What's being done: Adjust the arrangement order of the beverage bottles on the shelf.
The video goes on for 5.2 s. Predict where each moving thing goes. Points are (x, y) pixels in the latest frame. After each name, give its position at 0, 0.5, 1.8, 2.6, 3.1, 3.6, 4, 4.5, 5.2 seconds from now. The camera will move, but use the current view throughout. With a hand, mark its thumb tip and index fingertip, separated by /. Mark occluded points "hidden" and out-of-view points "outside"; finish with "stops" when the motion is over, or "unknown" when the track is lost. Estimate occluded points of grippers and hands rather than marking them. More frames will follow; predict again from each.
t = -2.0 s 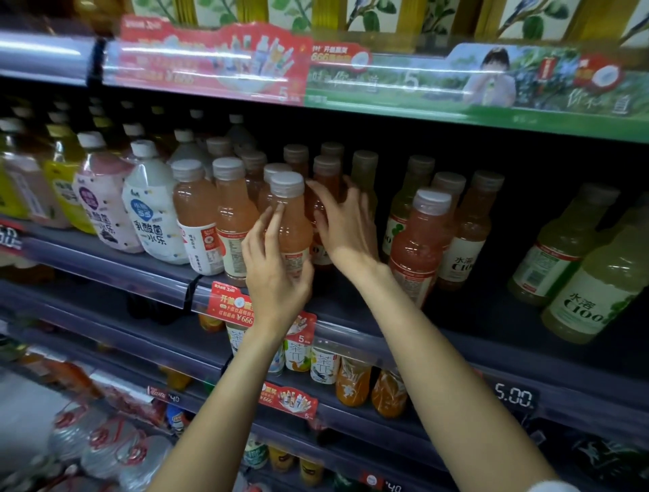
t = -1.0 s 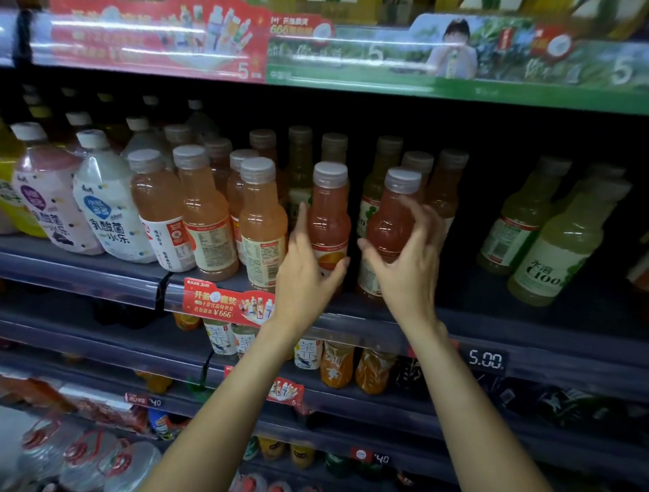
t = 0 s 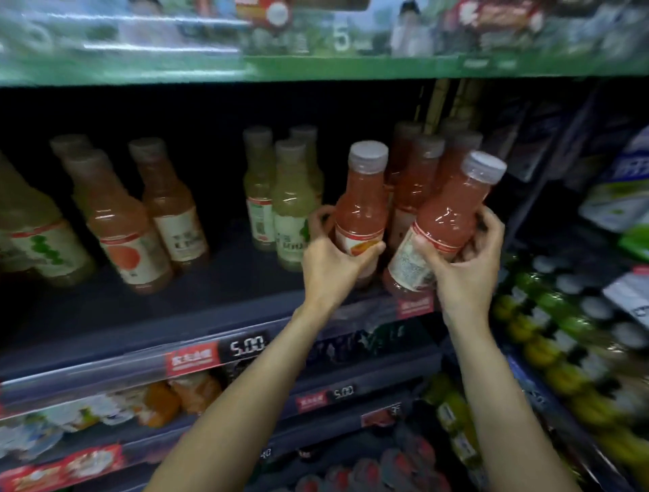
red juice bottle: (360, 213) (383, 211) (365, 204) stops
red juice bottle: (441, 225) (458, 212) hidden hidden hidden (429, 228) stops
peach-colored C100 bottle: outside outside outside outside (37, 256) (44, 255) (44, 255) (44, 255) (134, 244)
green C100 bottle: outside outside outside outside (174, 257) (301, 230) (245, 225) (240, 213) (240, 213)
left hand: (384, 247)/(337, 212) (395, 238)/(363, 203) outside outside (74, 287)/outside (291, 278)/(260, 221) (262, 263)/(221, 219) (145, 269)/(149, 239) (66, 248)/(39, 210)
right hand: (413, 235)/(471, 205) (433, 224)/(478, 186) (81, 283)/(65, 256) (8, 262)/outside (164, 282)/(199, 205) (290, 255)/(327, 198) (286, 258)/(293, 214) (197, 270)/(201, 242) (110, 276)/(134, 214)

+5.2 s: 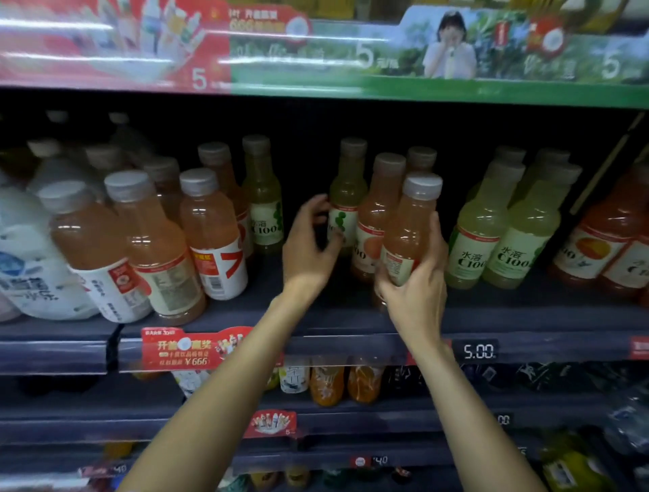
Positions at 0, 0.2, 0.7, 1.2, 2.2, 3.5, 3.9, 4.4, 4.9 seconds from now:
peach-colored C100 bottle: (408, 238) (416, 235) (416, 235) (416, 235) (416, 235) (416, 235) (416, 235) (398, 234) (376, 232)
green C100 bottle: (347, 193) (347, 193) (331, 207) (248, 251) (245, 249) (523, 247) stops
green C100 bottle: (263, 196) (263, 196) (263, 196) (263, 196) (319, 236) (565, 250) stops
peach-colored C100 bottle: (376, 216) (376, 216) (376, 216) (376, 216) (376, 216) (376, 216) (376, 216) (363, 211) (352, 190)
peach-colored C100 bottle: (420, 162) (420, 162) (420, 162) (420, 162) (420, 162) (420, 162) (420, 162) (420, 162) (411, 202)
left hand: (339, 232)/(326, 198) (356, 225)/(317, 177) (342, 232)/(315, 190) (275, 273)/(222, 233) (278, 272)/(220, 230) (530, 276)/(495, 214) (464, 266)/(464, 239) (399, 247)/(346, 197) (395, 253)/(364, 204)
right hand: (375, 262)/(434, 213) (392, 257)/(448, 208) (382, 270)/(393, 243) (286, 224)/(297, 194) (288, 256)/(339, 203) (556, 266)/(614, 227) (543, 278)/(558, 248) (389, 256)/(419, 209) (400, 216)/(426, 179)

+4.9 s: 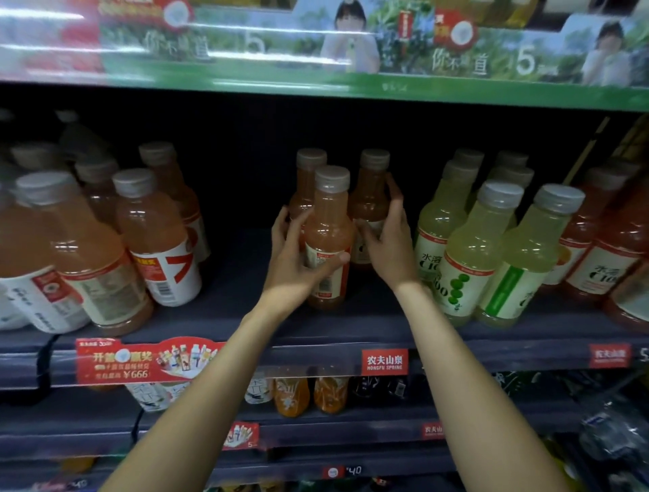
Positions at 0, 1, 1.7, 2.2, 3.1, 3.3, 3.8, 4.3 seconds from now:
peach-colored C100 bottle: (329, 237) (326, 238) (326, 238) (326, 238) (340, 234) (325, 233) (295, 235) (295, 235)
peach-colored C100 bottle: (89, 259) (89, 259) (116, 255) (184, 260) (387, 248) (370, 243) (324, 238) (324, 238)
vitamin water bottle with white label: (157, 239) (157, 239) (164, 231) (180, 230) (180, 230) (180, 230) (180, 230) (220, 223)
peach-colored C100 bottle: (305, 193) (287, 195) stops
peach-colored C100 bottle: (370, 206) (353, 189) stops
left hand: (346, 259)/(316, 207) (107, 260)/(4, 239) (147, 273)/(85, 234) (219, 269)/(175, 222) (353, 268)/(319, 213) (336, 270)/(301, 218) (168, 255)/(137, 220) (167, 229)/(139, 187)
right hand: (359, 220)/(384, 182) (163, 263)/(172, 210) (154, 261)/(171, 200) (242, 244)/(252, 205) (370, 272)/(417, 228) (359, 265)/(406, 219) (228, 273)/(237, 234) (198, 240)/(235, 186)

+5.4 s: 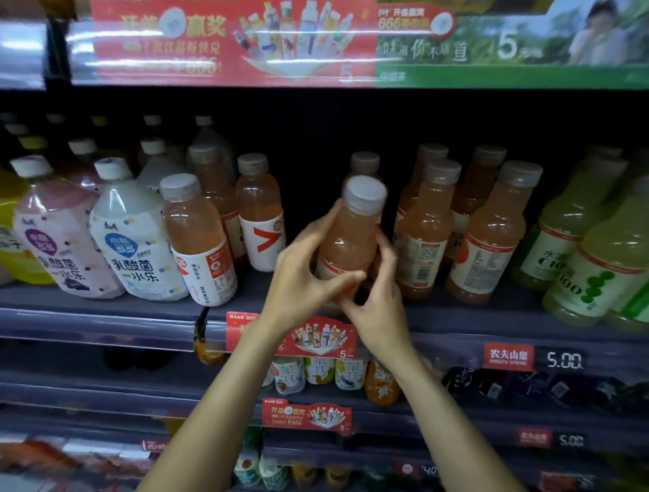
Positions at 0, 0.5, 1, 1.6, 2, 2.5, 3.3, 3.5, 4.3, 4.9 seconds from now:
peach-colored C100 bottle: (348, 238) (483, 243) (474, 246) (476, 244) (476, 244) (476, 244) (476, 244) (476, 244) (476, 244) (488, 245)
peach-colored C100 bottle: (218, 198) (218, 198) (218, 198) (218, 198) (218, 198) (218, 198) (235, 198) (247, 210) (414, 245) (433, 247)
vitamin water bottle with white label: (198, 241) (198, 241) (198, 241) (198, 241) (200, 234) (272, 230) (312, 230) stops
vitamin water bottle with white label: (261, 213) (261, 213) (261, 213) (261, 213) (259, 212) (305, 204) (301, 178) stops
left hand: (366, 269)/(337, 203) (431, 252)/(405, 208) (434, 255)/(399, 205) (266, 249)/(238, 223) (227, 256)/(165, 219) (284, 235)/(241, 199) (251, 228)/(226, 177) (257, 236)/(240, 181) (436, 275)/(391, 209) (457, 270)/(416, 202)
right hand: (329, 289)/(374, 226) (446, 281)/(528, 228) (447, 282)/(512, 236) (360, 263)/(356, 240) (251, 243)/(241, 190) (296, 237)/(305, 202) (296, 249)/(335, 198) (299, 249)/(337, 198) (447, 278)/(471, 248) (453, 276)/(520, 232)

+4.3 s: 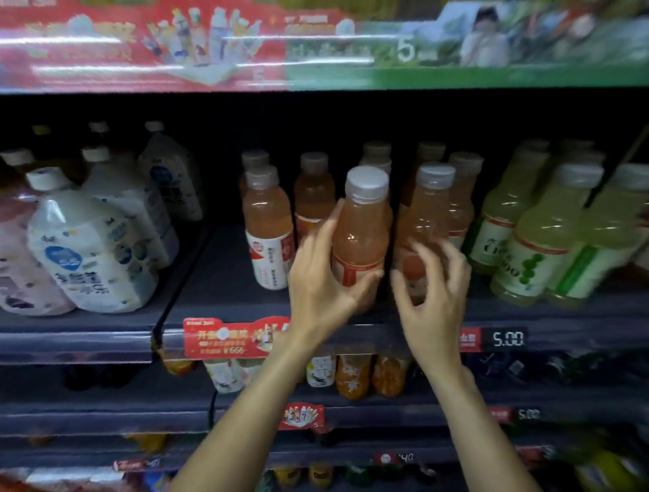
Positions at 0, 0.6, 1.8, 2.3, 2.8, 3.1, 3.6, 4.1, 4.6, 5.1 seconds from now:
peach-colored C100 bottle: (423, 228) (432, 234) (446, 241) stops
peach-colored C100 bottle: (360, 238) (381, 239) (393, 240) stops
vitamin water bottle with white label: (269, 228) (269, 228) (269, 227) (254, 232) (234, 240) stops
vitamin water bottle with white label: (314, 201) (314, 201) (304, 199) (254, 188) (204, 190) (99, 183) stops
vitamin water bottle with white label: (251, 172) (251, 172) (251, 172) (223, 198) (192, 220) (194, 225) (194, 225) (199, 227) (188, 241) (176, 252)
left hand: (382, 266)/(336, 205) (404, 260)/(363, 197) (241, 194)/(224, 180) (216, 204)/(207, 188) (194, 220)/(174, 199) (196, 270)/(178, 241) (176, 251)/(147, 220) (210, 240)/(182, 195) (206, 236)/(174, 196) (188, 250)/(162, 194)
right hand: (394, 268)/(415, 238) (403, 266)/(461, 221) (260, 235)/(332, 182) (236, 261)/(289, 185) (212, 268)/(258, 208) (251, 287)/(257, 249) (232, 275)/(263, 217) (214, 262)/(252, 192) (227, 252)/(266, 194) (222, 233)/(258, 188)

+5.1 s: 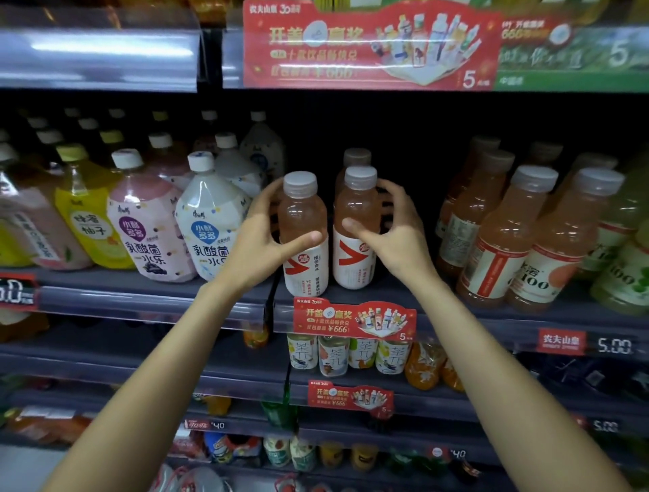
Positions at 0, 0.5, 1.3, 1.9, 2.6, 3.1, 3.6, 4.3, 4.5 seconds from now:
vitamin water bottle with white label: (356, 228) (338, 217) (308, 200) (306, 190) stops
vitamin water bottle with white label: (353, 164) (353, 164) (353, 164) (342, 198) (354, 226) (343, 241) (344, 239) (349, 235) (349, 235)
vitamin water bottle with white label: (303, 235) (301, 236) (294, 235) (292, 235) stops
left hand: (322, 234)/(290, 181) (317, 235)/(285, 189) (314, 233)/(270, 176) (309, 251)/(271, 195) (305, 250)/(261, 196) (306, 269)/(260, 207) (304, 268)/(258, 205) (341, 284)/(338, 257) (461, 280)/(447, 235)
right hand: (344, 221)/(374, 181) (327, 183)/(349, 165) (302, 178)/(310, 160) (343, 182)/(349, 170) (345, 232)/(375, 195) (333, 252)/(366, 209) (336, 250)/(370, 207) (413, 273)/(419, 244) (523, 281)/(512, 259)

